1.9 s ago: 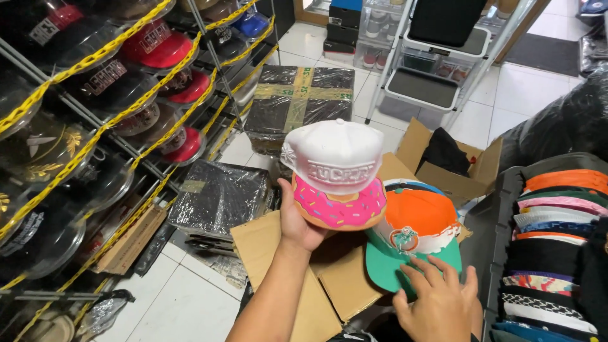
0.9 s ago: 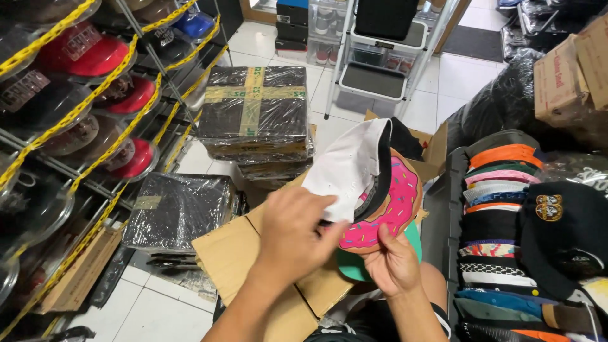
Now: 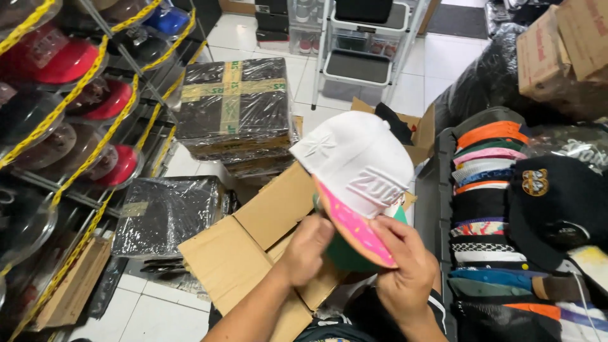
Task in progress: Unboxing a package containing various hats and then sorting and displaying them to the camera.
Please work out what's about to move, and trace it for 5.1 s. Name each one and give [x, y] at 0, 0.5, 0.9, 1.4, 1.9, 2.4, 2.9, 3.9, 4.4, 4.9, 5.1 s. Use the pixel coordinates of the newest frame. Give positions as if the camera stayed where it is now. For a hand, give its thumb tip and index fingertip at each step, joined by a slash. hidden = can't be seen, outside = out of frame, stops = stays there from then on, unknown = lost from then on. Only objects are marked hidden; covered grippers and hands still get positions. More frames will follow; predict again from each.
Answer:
white cap with pink donut brim: [356, 182] [371, 202] [362, 206] [341, 196] [350, 198] [365, 203] [354, 200] [321, 206] stops
left hand: [324, 226]/[332, 237] [358, 225]/[357, 211] [340, 217]/[343, 209] [344, 230]/[341, 237] [345, 243]/[340, 205] [318, 219]/[309, 210] [299, 209]/[303, 194] [296, 224]/[289, 206] [287, 218]/[291, 203] [289, 229]/[290, 206] [297, 233]/[293, 211]
right hand: [380, 251]/[373, 223] [383, 242]/[386, 215] [374, 247]/[375, 221] [363, 244]/[355, 226] [372, 243]/[360, 222] [381, 248]/[378, 222] [378, 233]/[434, 199] [337, 200]/[330, 200] [338, 196]/[330, 197] [333, 200]/[329, 199] [332, 203]/[329, 202]

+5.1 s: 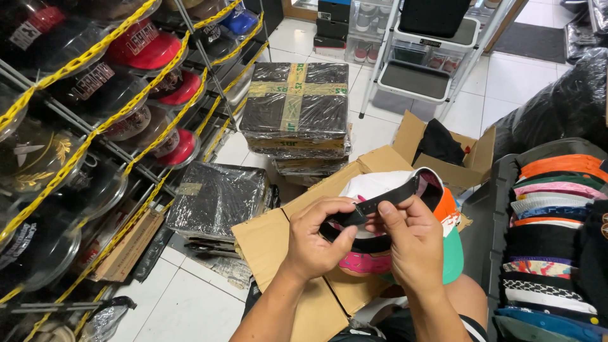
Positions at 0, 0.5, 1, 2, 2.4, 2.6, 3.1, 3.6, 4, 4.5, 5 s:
white cap with pink donut brim: [377, 214] [377, 209] [376, 213] [378, 215] [388, 203] [369, 200] [377, 208] [385, 208] [390, 215] [374, 209] [382, 211]
left hand: [350, 232]/[350, 210] [353, 225]/[349, 213] [352, 227]/[353, 214] [350, 232]/[356, 221] [357, 238]/[356, 208] [364, 241]/[366, 234] [347, 236]/[342, 240] [360, 243]/[353, 239] [336, 231]/[356, 204] [332, 196]/[331, 166] [378, 278]/[370, 248]
right hand: [386, 208]/[382, 207] [381, 212]/[376, 210] [379, 220]/[378, 213] [382, 228]/[380, 219] [378, 239]/[380, 229] [390, 249]/[384, 227] [389, 229]/[385, 224] [392, 230]/[390, 219] [379, 235]/[373, 205] [384, 264]/[414, 229] [417, 239]/[420, 216]

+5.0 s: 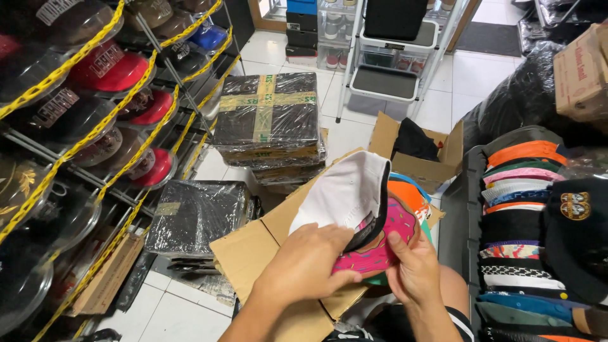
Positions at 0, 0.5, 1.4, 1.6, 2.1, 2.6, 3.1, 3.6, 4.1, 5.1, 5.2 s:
white cap with pink donut brim: [356, 211] [329, 205] [357, 227] [361, 221] [358, 190] [346, 178] [551, 171] outside outside stops
stack of caps with orange and teal front cap: [410, 201] [410, 201] [410, 201] [410, 201] [410, 201] [410, 201] [410, 201] [410, 201] [410, 201] [407, 224] [405, 229]
left hand: [356, 278]/[346, 248] [290, 196]/[320, 182] [305, 200]/[325, 192] [302, 196]/[328, 191] [323, 216]/[334, 192] [335, 221]/[328, 192] [350, 275]/[339, 231] [325, 266]/[317, 235] [351, 249]/[335, 221] [341, 246]/[355, 222] [341, 247]/[358, 222]
right hand: [392, 236]/[394, 212] [326, 281]/[341, 242] [410, 210]/[387, 202] [415, 207]/[394, 195] [403, 216]/[378, 193] [377, 234]/[374, 208] [590, 238]/[584, 220] outside [565, 244]/[577, 237] [414, 250]/[422, 231] [415, 253]/[423, 233]

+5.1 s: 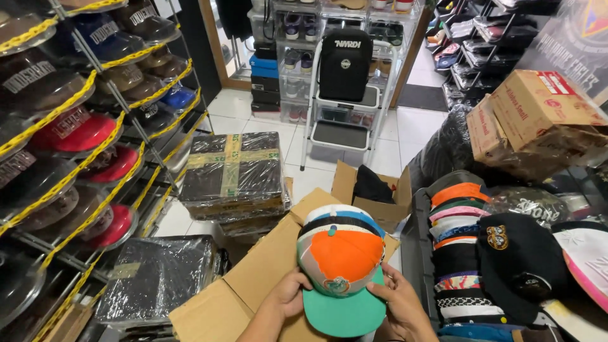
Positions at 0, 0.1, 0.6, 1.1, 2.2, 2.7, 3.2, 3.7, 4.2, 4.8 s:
stack of caps with orange and teal front cap: [342, 264] [342, 266] [344, 271] [331, 225] [332, 219] [419, 224] [425, 225] [448, 232] [541, 260] outside
large brown cardboard box: [271, 280] [271, 280] [271, 280] [271, 280] [271, 280] [292, 293] [296, 289] [295, 290] [307, 281] [318, 262]
left hand: [307, 290]/[320, 265] [307, 290]/[322, 264] [313, 295]/[328, 271] [296, 244]/[308, 223] [322, 266]/[318, 236] [324, 303]/[315, 286] [313, 328]/[317, 312] outside/[328, 300] outside/[323, 305] [307, 328]/[313, 314]
right hand: [372, 288]/[380, 268] [374, 291]/[380, 270] [382, 293]/[396, 273] [363, 251]/[349, 245] [368, 270]/[357, 251] [433, 283]/[419, 264] [436, 285]/[421, 265] [458, 298]/[449, 278] [538, 329]/[531, 304] outside

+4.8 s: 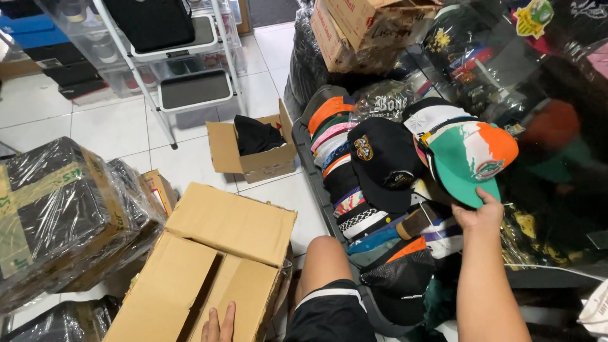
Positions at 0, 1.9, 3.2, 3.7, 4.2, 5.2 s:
stack of caps with orange and teal front cap: [461, 152] [509, 162] [447, 98] [467, 160] [472, 155] [456, 155]
black cap with green leaf embroidery: [423, 106] [423, 106] [360, 163] [378, 168] [404, 165] [441, 207]
black cap with gold patches: [385, 161] [385, 161] [385, 161] [385, 161] [385, 161] [385, 148]
left hand: [233, 323]/[232, 307] [234, 314]/[232, 306] [293, 187]/[314, 173] [308, 184]/[330, 173] [348, 164]/[365, 168] [378, 175]/[372, 165]
right hand: [478, 190]/[475, 182] [509, 220]/[508, 177] [464, 132]/[456, 113] [484, 196]/[480, 180] [484, 188]/[512, 185] [467, 235]/[459, 227]

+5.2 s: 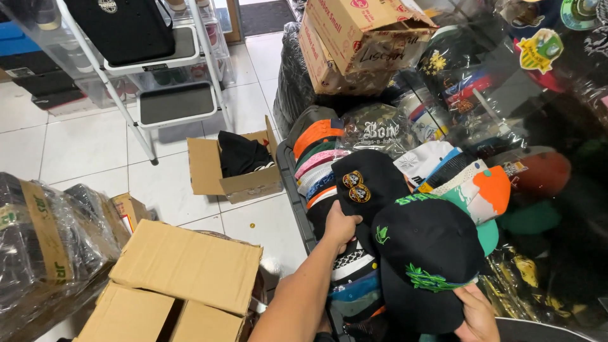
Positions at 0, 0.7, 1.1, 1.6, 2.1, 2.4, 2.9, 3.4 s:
black cap with green leaf embroidery: [427, 258] [413, 225] [537, 222] [348, 216] [345, 262] [369, 295] [264, 286] [269, 312]
black cap with gold patches: [369, 185] [332, 200] [318, 201] [265, 196] [194, 270] [153, 257] [128, 300] [76, 323]
left hand: [358, 218]/[353, 205] [332, 246]/[306, 223] [305, 235]/[294, 221] [297, 272]/[289, 234] [204, 324]/[194, 281] [168, 320]/[151, 287] outside outside
right hand: [458, 286]/[449, 275] [428, 257]/[417, 244] [487, 255]/[467, 254] [396, 246]/[396, 233] [331, 322]/[324, 297] [366, 309]/[350, 289] [261, 324]/[257, 315] [288, 325]/[278, 288]

